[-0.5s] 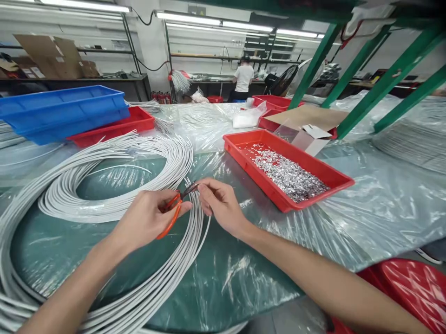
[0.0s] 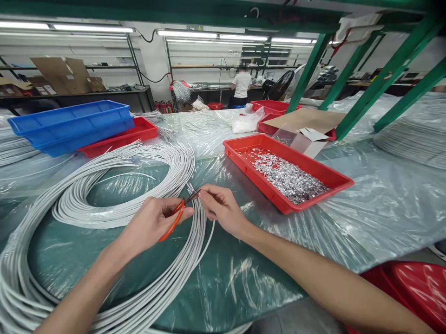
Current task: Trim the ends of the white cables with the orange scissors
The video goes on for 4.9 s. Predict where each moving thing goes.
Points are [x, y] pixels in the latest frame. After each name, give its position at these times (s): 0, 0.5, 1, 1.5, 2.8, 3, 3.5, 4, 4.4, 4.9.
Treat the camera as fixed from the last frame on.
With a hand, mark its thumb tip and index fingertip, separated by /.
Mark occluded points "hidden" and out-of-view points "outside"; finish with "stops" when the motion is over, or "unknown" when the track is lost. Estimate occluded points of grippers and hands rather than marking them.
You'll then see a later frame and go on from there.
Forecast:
orange-handled scissors: [179, 212] [180, 213] [181, 213] [181, 213] [178, 214] [178, 214] [178, 214] [178, 214] [166, 204] [172, 206]
single white cable: [213, 229] [213, 229] [213, 230] [212, 228] [213, 226] [214, 226] [212, 226] [214, 225] [215, 232] [214, 243]
left hand: [192, 210]/[174, 224] [192, 212]/[171, 222] [192, 212]/[172, 222] [192, 212]/[174, 225] [191, 214]/[178, 228] [193, 214]/[178, 230] [193, 212]/[177, 224] [195, 214]/[178, 229] [190, 199]/[180, 209] [196, 208]/[188, 205]
right hand: [200, 191]/[199, 202] [199, 194]/[195, 204] [199, 193]/[194, 204] [198, 194]/[194, 205] [196, 196]/[198, 205] [199, 195]/[199, 202] [196, 197]/[194, 207] [196, 196]/[197, 205] [197, 199]/[198, 207] [196, 204]/[198, 213]

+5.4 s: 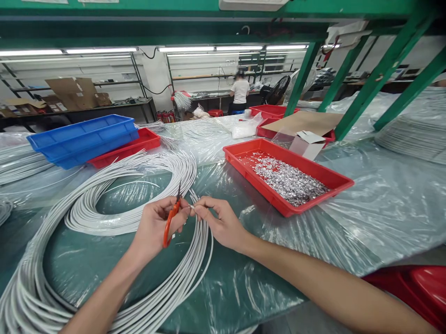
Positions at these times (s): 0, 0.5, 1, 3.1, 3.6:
orange-handled scissors: [174, 212] [166, 203] [158, 197] [166, 200] [166, 202]
single white cable: [212, 243] [210, 233] [210, 232] outside [206, 273]
left hand: [194, 213]/[187, 213] [182, 198]/[170, 214] [168, 193]/[161, 204] [168, 203]/[168, 205] [169, 202]/[170, 205]
right hand: [195, 205]/[195, 219] [203, 198]/[211, 207] [204, 193]/[209, 203] outside [218, 285]/[213, 269]

